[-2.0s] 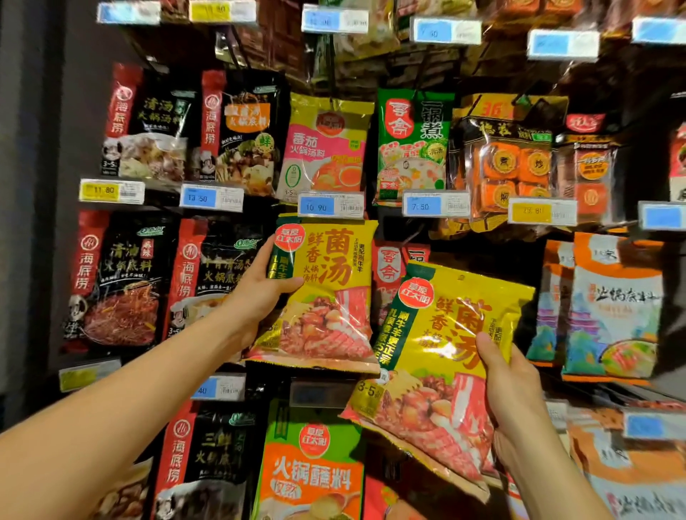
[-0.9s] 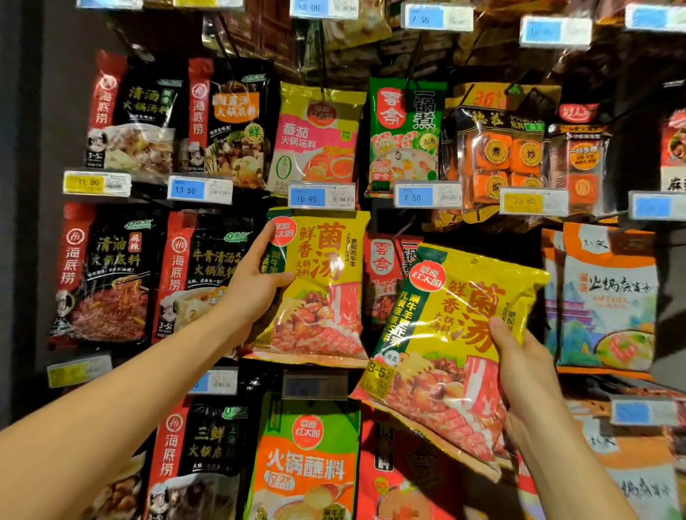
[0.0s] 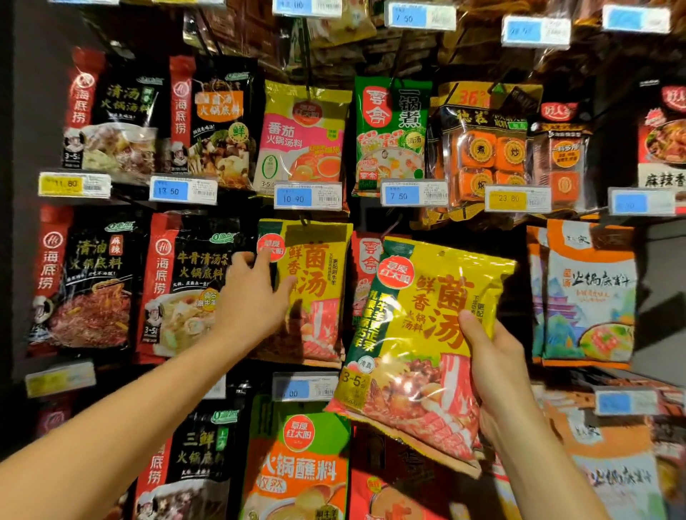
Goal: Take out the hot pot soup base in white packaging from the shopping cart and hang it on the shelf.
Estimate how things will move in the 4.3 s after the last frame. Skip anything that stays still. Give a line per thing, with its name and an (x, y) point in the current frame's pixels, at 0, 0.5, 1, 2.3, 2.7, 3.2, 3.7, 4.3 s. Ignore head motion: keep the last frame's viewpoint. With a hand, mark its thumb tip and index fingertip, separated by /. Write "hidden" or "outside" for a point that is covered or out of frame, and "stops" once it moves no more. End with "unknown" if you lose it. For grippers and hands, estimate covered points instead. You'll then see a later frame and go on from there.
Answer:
yellow mushroom soup base packet: (305, 289) (268, 247) (268, 247) hidden hidden hidden hidden hidden
yellow mushroom soup base packet: (420, 345) (342, 337) (341, 333) (296, 296) (281, 295) hidden hidden hidden
yellow mushroom soup base packet: hidden hidden (410, 268) (410, 341) (355, 325) (295, 297) (304, 301) (304, 299)
left hand: (295, 275)/(272, 247) (325, 296)/(310, 277) (323, 290)/(306, 268) (273, 253)/(265, 212) (262, 242)/(259, 215) (284, 211)/(287, 174) (280, 210)/(286, 179) (278, 209)/(284, 178)
right hand: (462, 310)/(452, 305) (392, 277)/(372, 285) (386, 279)/(377, 293) (452, 291)/(434, 304) (392, 279)/(373, 290) (334, 252)/(317, 265) (342, 259)/(348, 269) (343, 264)/(356, 212)

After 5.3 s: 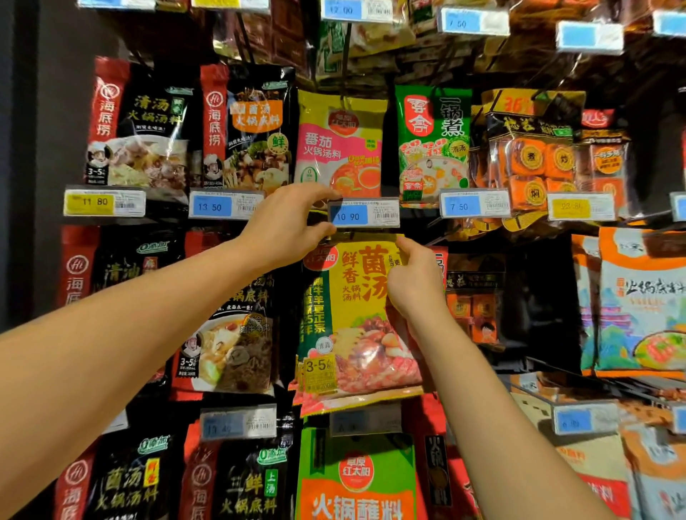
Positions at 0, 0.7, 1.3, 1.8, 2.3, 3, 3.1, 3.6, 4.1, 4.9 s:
right hand: (402, 271)/(403, 231) (411, 278)/(408, 231) (388, 274)/(398, 232) (374, 244)/(387, 254) (384, 247)/(382, 246) (385, 237)/(392, 251) (378, 240)/(384, 255) (386, 244)/(393, 261) (388, 254)/(393, 262) (388, 248)/(398, 257)

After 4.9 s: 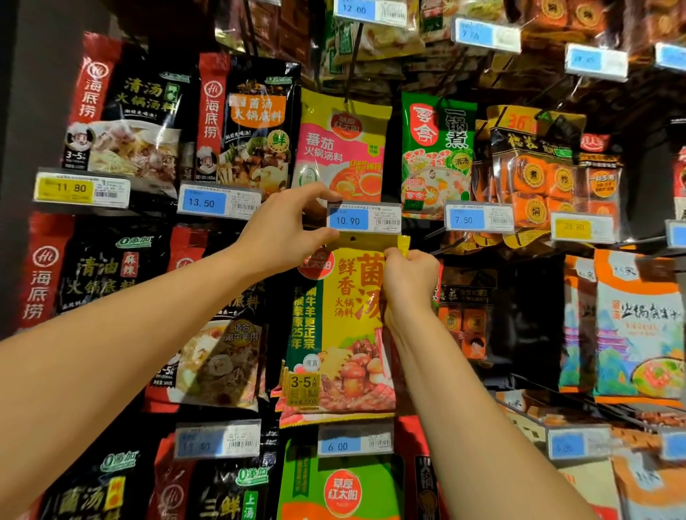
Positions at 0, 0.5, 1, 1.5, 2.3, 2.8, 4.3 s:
left hand: (338, 232)/(339, 199) (339, 232)/(340, 199) (338, 232)/(341, 199) (327, 229)/(340, 196) (338, 232)/(340, 193) (340, 224)/(338, 193) outside
right hand: (387, 257)/(399, 268) (392, 251)/(411, 265) (384, 248)/(404, 259) (385, 253)/(404, 264) (382, 252)/(386, 260) (383, 259)/(388, 272) outside

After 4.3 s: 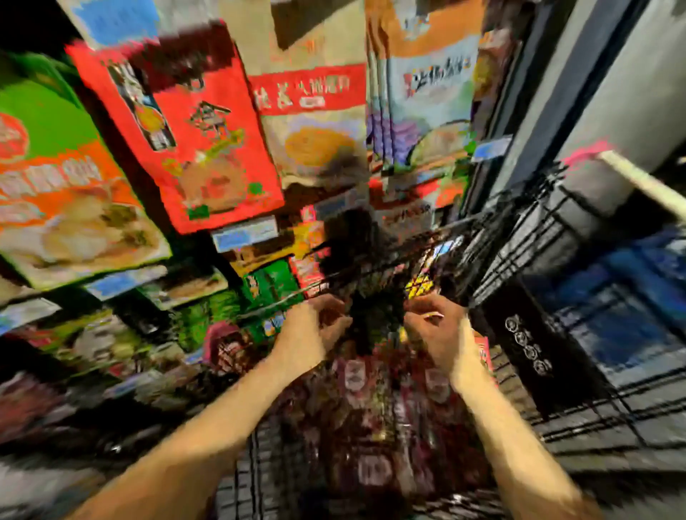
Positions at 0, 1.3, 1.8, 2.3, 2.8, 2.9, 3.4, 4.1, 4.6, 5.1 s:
stack of red hot pot base packets: hidden (389, 403) (419, 394) (458, 368) (453, 359) (460, 355) (484, 342) (464, 344) (474, 358) (487, 350)
red hot pot base packet: hidden (344, 407) (361, 419) (414, 371) hidden hidden hidden hidden hidden hidden
red hot pot base packet: hidden hidden hidden (360, 395) (391, 403) (395, 402) (421, 353) hidden hidden hidden
red hot pot base packet: hidden (384, 347) (384, 347) (384, 347) (384, 347) (384, 347) (384, 347) (384, 347) (391, 362) (409, 351)
left hand: (350, 322)/(346, 322) (350, 421)/(332, 404) (364, 432)/(349, 426) (415, 386)/(407, 384) (394, 379)/(373, 383) (388, 398)/(369, 399) (418, 361)/(411, 358) (446, 344)/(426, 339) (383, 376)/(350, 382) (388, 375)/(385, 367)
right hand: (407, 322)/(406, 314) (393, 403)/(397, 408) (432, 392)/(433, 391) (448, 364)/(456, 359) (453, 364)/(462, 355) (457, 359)/(469, 349) (483, 344)/(496, 335) (465, 341)/(472, 338) (472, 343)/(491, 343) (486, 340)/(502, 336)

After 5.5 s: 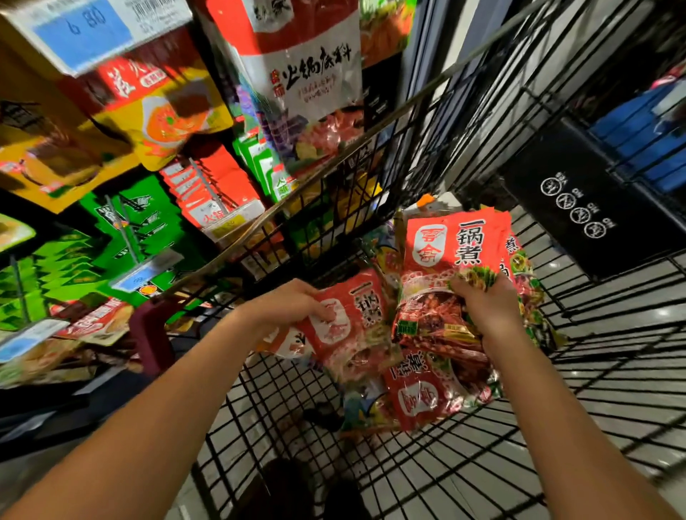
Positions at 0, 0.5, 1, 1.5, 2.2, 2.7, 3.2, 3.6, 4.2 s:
stack of red hot pot base packets: (448, 281) (451, 288) (454, 294) (481, 323) (588, 325) (587, 335) (519, 322) (508, 326) (553, 277)
red hot pot base packet: (352, 327) (354, 332) (364, 328) (458, 317) hidden hidden hidden hidden hidden
red hot pot base packet: hidden hidden hidden hidden (451, 326) (449, 340) (428, 251) (417, 253) (396, 235)
left hand: (331, 316)/(332, 318) (356, 354)/(330, 349) (337, 324)/(334, 325) (408, 300)/(402, 294) unknown
right hand: (449, 274)/(465, 263) (448, 280)/(475, 269) (454, 283)/(483, 273) (475, 313)/(475, 308) (586, 315)/(615, 318) (580, 330)/(618, 330) (522, 327)/(550, 319) (509, 327)/(539, 320) (552, 283)/(585, 245)

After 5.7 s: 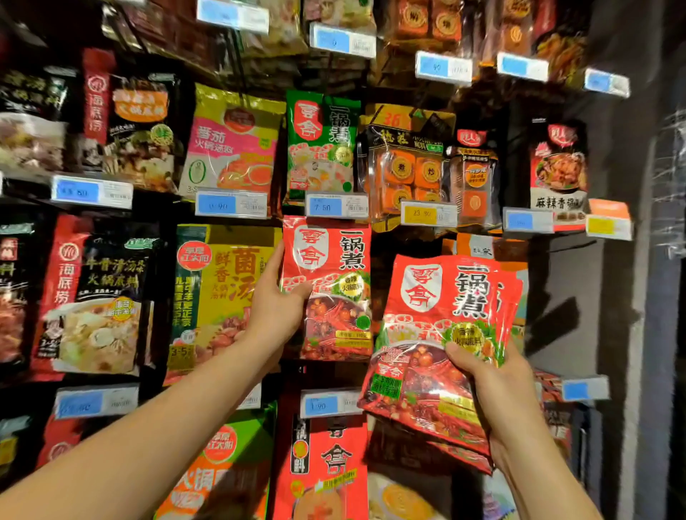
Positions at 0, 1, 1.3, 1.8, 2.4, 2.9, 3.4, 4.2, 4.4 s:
stack of red hot pot base packets: (442, 352) (431, 346) (430, 343) (430, 340) (408, 336) (431, 328) (414, 367) stops
red hot pot base packet: hidden hidden hidden hidden (403, 331) (369, 345) (331, 331) (319, 293) (317, 298)
red hot pot base packet: (327, 287) (322, 296) (318, 291) (327, 290) (322, 260) (322, 260) (322, 260) hidden hidden
left hand: (309, 282)/(284, 238) (300, 289)/(297, 240) (298, 280)/(295, 234) (314, 255)/(297, 220) (380, 305)/(365, 289) (356, 330)/(348, 311) (305, 305)/(317, 246) (304, 247)/(293, 217) (303, 255)/(292, 227)
right hand: (444, 345)/(464, 324) (434, 339)/(454, 321) (435, 338)/(454, 319) (435, 335)/(452, 316) (412, 335)/(429, 315) (423, 306)/(427, 304) (439, 318)/(436, 316) (446, 320)/(439, 315) (447, 320)/(443, 316)

